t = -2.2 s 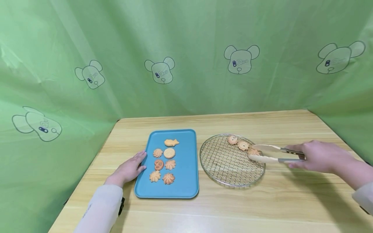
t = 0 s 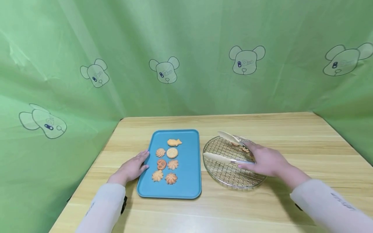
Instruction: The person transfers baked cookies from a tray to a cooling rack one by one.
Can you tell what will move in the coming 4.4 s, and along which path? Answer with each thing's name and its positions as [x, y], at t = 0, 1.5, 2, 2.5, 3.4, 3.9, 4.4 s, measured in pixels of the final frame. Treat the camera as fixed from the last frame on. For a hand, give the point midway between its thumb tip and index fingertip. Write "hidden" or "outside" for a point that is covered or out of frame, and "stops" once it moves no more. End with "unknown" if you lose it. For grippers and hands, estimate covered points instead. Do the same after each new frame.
metal tongs with cream tips: [235, 152] [203, 169] [199, 175] [196, 177] [195, 173] [202, 161] [212, 154]
dark golden swirl cookie: [171, 179] [171, 179] [171, 179] [171, 179] [171, 174] [177, 158] [189, 149]
right hand: [249, 152] [216, 168] [212, 173] [208, 175] [208, 173] [214, 162] [225, 155]

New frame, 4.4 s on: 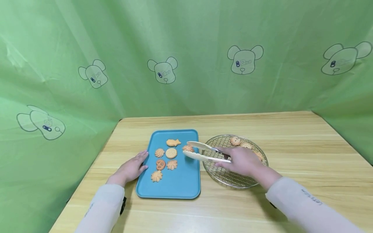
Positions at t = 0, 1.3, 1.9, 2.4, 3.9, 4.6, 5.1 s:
metal tongs with cream tips: [211, 154] [236, 146] [240, 146] [239, 146] [227, 146] [210, 153] [202, 161]
dark golden swirl cookie: [188, 150] [215, 139] [221, 139] stops
right hand: [224, 155] [247, 147] [252, 146] [253, 147] [240, 146] [225, 153] [215, 160]

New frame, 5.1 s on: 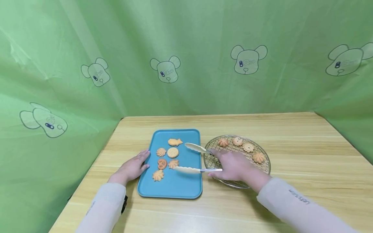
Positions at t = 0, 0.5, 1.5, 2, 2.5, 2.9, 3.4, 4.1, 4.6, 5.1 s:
metal tongs with cream tips: [203, 161] [199, 166] [195, 166] [194, 166] [195, 166] [196, 165] [204, 161] [224, 155] [239, 153] [253, 155]
golden swirl cookie: [174, 164] [174, 164] [174, 164] [173, 164] [173, 164] [175, 162] [181, 156] [200, 150] [216, 146] [228, 148]
right hand: [217, 160] [213, 166] [208, 166] [208, 166] [209, 166] [210, 165] [218, 162] [238, 156] [253, 154] [266, 156]

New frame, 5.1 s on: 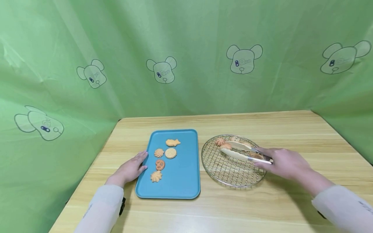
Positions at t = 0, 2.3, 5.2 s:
metal tongs with cream tips: [250, 154] [239, 152] [189, 156]
right hand: [263, 155] [254, 152] [202, 156]

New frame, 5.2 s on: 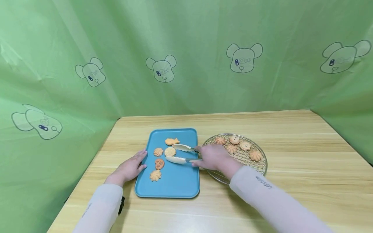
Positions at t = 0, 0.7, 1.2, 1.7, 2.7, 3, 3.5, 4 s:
metal tongs with cream tips: [189, 155] [188, 155] [191, 151] [200, 149] [227, 147] [237, 148] [250, 150] [263, 154]
pale round cookie: [170, 151] [170, 152] [171, 147] [179, 143] [204, 140] [214, 141] [226, 144] [236, 150]
right hand: [202, 155] [201, 155] [204, 152] [212, 150] [239, 147] [249, 148] [265, 151] [277, 154]

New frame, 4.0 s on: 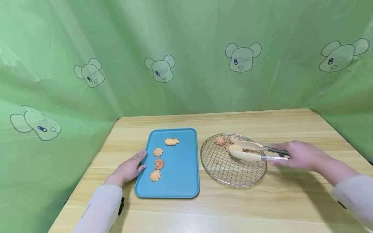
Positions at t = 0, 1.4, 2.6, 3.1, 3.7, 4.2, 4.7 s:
metal tongs with cream tips: [262, 153] [265, 155] [236, 148] [219, 148] [203, 146] [193, 146] [188, 146]
pale round cookie: [235, 150] [239, 159] stops
right hand: [276, 153] [279, 155] [249, 147] [233, 147] [217, 145] [206, 145] [200, 145]

